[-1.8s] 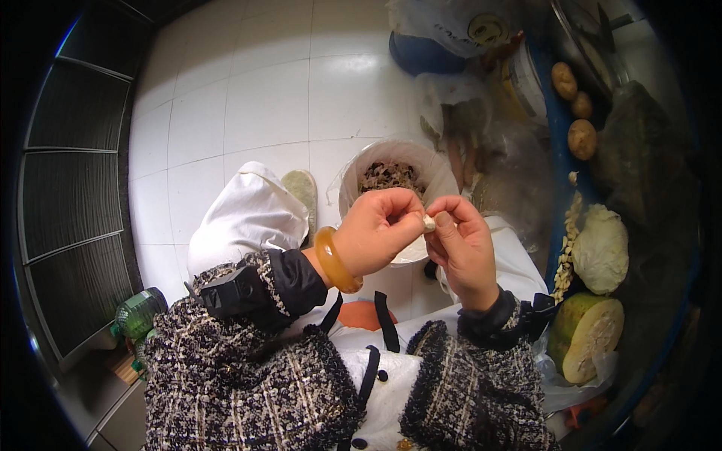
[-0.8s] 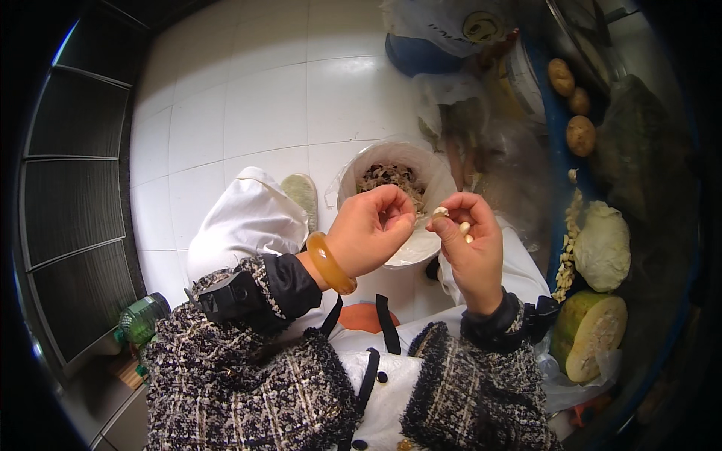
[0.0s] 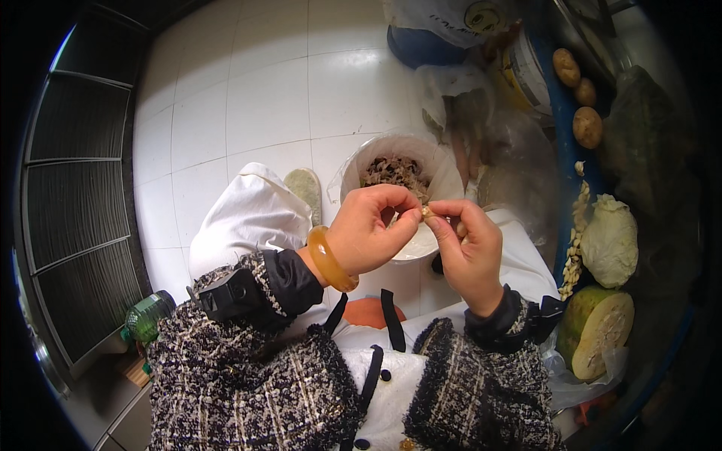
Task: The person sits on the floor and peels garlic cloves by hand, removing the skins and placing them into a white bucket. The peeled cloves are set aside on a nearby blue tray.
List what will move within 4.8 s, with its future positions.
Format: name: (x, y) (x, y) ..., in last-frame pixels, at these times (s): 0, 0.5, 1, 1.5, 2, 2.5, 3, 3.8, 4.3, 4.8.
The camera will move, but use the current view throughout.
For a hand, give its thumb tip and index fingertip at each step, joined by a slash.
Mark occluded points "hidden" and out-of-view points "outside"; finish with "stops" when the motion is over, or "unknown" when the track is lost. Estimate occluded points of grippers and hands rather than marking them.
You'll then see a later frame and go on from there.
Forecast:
garlic clove: (426, 212) (426, 209) (431, 210) (450, 201) (437, 207) (426, 211) (428, 212) (442, 202) (449, 205) (435, 215)
right hand: (433, 218)/(436, 211) (432, 211)/(425, 207) (429, 212)/(425, 201) (458, 199)/(440, 192) (441, 216)/(438, 196) (434, 218)/(431, 202) (436, 217)/(434, 203) (449, 204)/(434, 194) (456, 206)/(435, 191) (435, 222)/(427, 193)

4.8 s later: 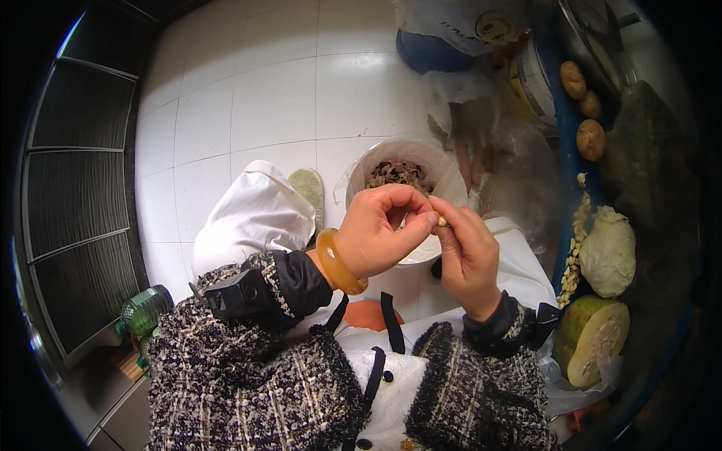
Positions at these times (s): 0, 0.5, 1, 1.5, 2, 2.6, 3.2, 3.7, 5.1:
garlic clove: (441, 221) (447, 218) (450, 217) (442, 222) (448, 216) (447, 217) (448, 216) (466, 215) hidden
left hand: (428, 219)/(426, 218) (424, 216)/(423, 216) (421, 216)/(424, 215) (432, 223)/(428, 223) (425, 218)/(423, 218) (431, 218)/(429, 217) (427, 222)/(427, 219) (426, 217)/(426, 216) (421, 187)/(441, 197)
right hand: (441, 227)/(435, 198) (446, 225)/(436, 202) (447, 226)/(441, 199) (440, 225)/(436, 199) (448, 223)/(434, 203) (448, 226)/(436, 202) (454, 218)/(447, 208) (480, 205)/(460, 206) (427, 230)/(426, 218)

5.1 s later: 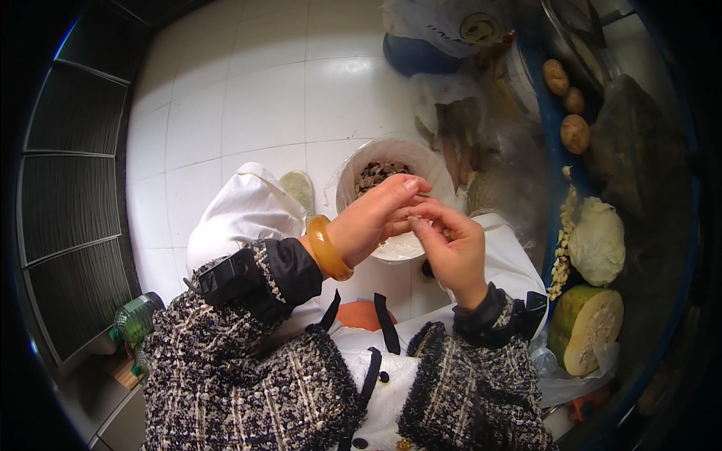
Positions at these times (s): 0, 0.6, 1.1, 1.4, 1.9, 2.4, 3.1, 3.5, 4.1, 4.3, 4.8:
left hand: (408, 180)/(428, 191) (419, 208)/(420, 204) (417, 209)/(410, 215) (415, 209)/(413, 220) (414, 208)/(412, 216) (415, 206)/(413, 218) (417, 213)/(412, 219) (420, 207)/(418, 212) (413, 204)/(416, 204) (417, 207)/(422, 200) (417, 215)/(424, 208)
right hand: (416, 222)/(414, 211) (431, 209)/(428, 198) (425, 215)/(427, 202) (428, 214)/(426, 201) (425, 214)/(424, 203) (427, 212)/(424, 202) (442, 209)/(435, 199) (433, 209)/(429, 199) (445, 204)/(436, 201) (442, 208)/(433, 207) (444, 206)/(431, 213)

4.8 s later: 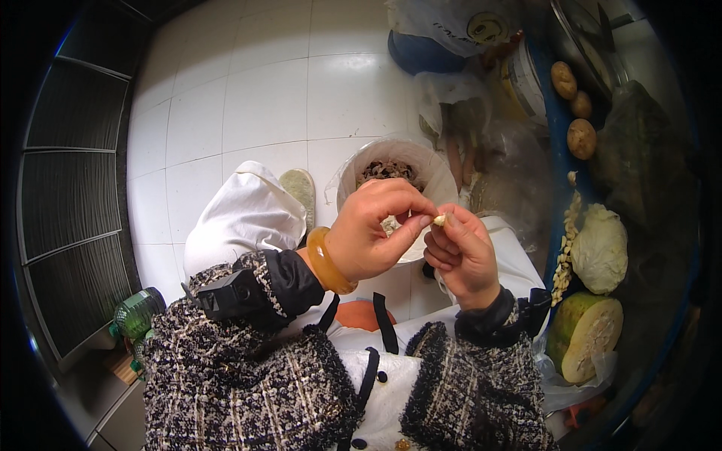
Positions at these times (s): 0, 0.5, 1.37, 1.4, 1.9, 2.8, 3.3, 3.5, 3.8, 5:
left hand: (422, 221)/(429, 215) (417, 221)/(424, 213) (415, 219)/(419, 214) (415, 219)/(421, 212) (420, 225)/(422, 219) (415, 228)/(418, 216) (416, 224)/(420, 219) (416, 227)/(418, 222) (413, 223)/(414, 217) (426, 232)/(429, 215)
right hand: (449, 213)/(435, 220) (445, 214)/(436, 227) (442, 220)/(434, 214) stops

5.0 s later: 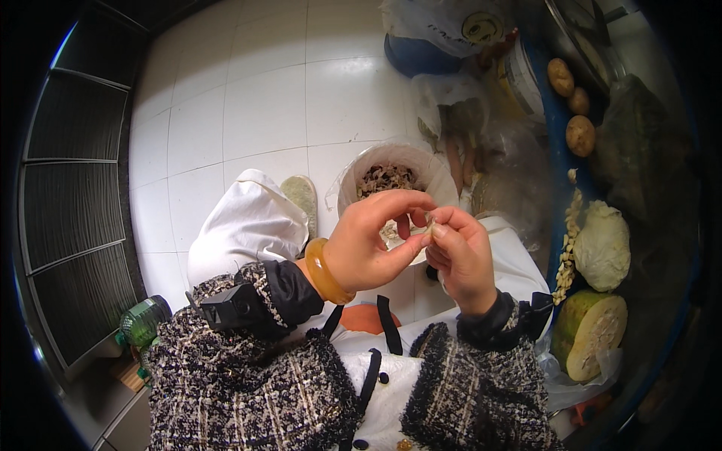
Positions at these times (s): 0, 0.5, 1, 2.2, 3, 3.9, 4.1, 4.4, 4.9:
garlic clove: (431, 227) (429, 227) (429, 233) (430, 239) (429, 243) (431, 246) (433, 247) (435, 242) (429, 226)
left hand: (424, 236)/(427, 218) (418, 236)/(423, 218) (415, 231)/(425, 225) (418, 243)/(421, 234) (414, 246)/(421, 237) (408, 222)/(407, 221) (410, 227)/(408, 223) (422, 245)/(432, 234) (416, 227)/(420, 220)
right hand: (437, 226)/(427, 223) (434, 224)/(423, 226) (435, 227)/(421, 237) (430, 233)/(425, 246) (430, 235)/(423, 246) (435, 239)/(427, 249) (436, 240)/(429, 250) (439, 233)/(425, 244) (435, 227)/(431, 221)

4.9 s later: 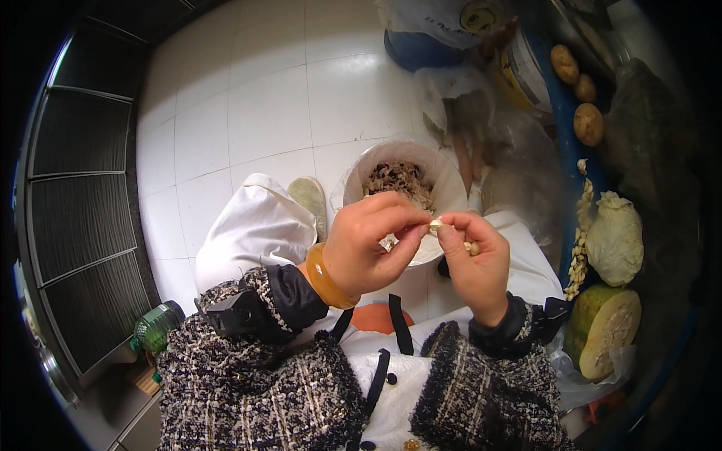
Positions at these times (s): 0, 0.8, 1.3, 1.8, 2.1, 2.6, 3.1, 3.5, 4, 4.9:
garlic clove: (434, 227) (430, 229) (435, 230) (435, 226) (436, 225) (432, 225) (433, 229) (436, 234) (428, 239) (427, 240)
left hand: (420, 229)/(424, 221) (419, 235)/(418, 230) (417, 229)/(417, 230) (426, 239)/(425, 231) (420, 238)/(423, 232) (415, 241)/(419, 230) (416, 234)/(415, 230) (426, 232)/(421, 235) (424, 233)/(425, 235) (423, 239)/(423, 244)
right hand: (441, 228)/(437, 222) (437, 231)/(439, 227) (443, 229)/(434, 222) (445, 227)/(436, 219) (445, 226)/(435, 221) (442, 224)/(432, 220) (434, 234)/(431, 222) (434, 238)/(440, 225) (433, 241)/(435, 229) (429, 246)/(434, 238)

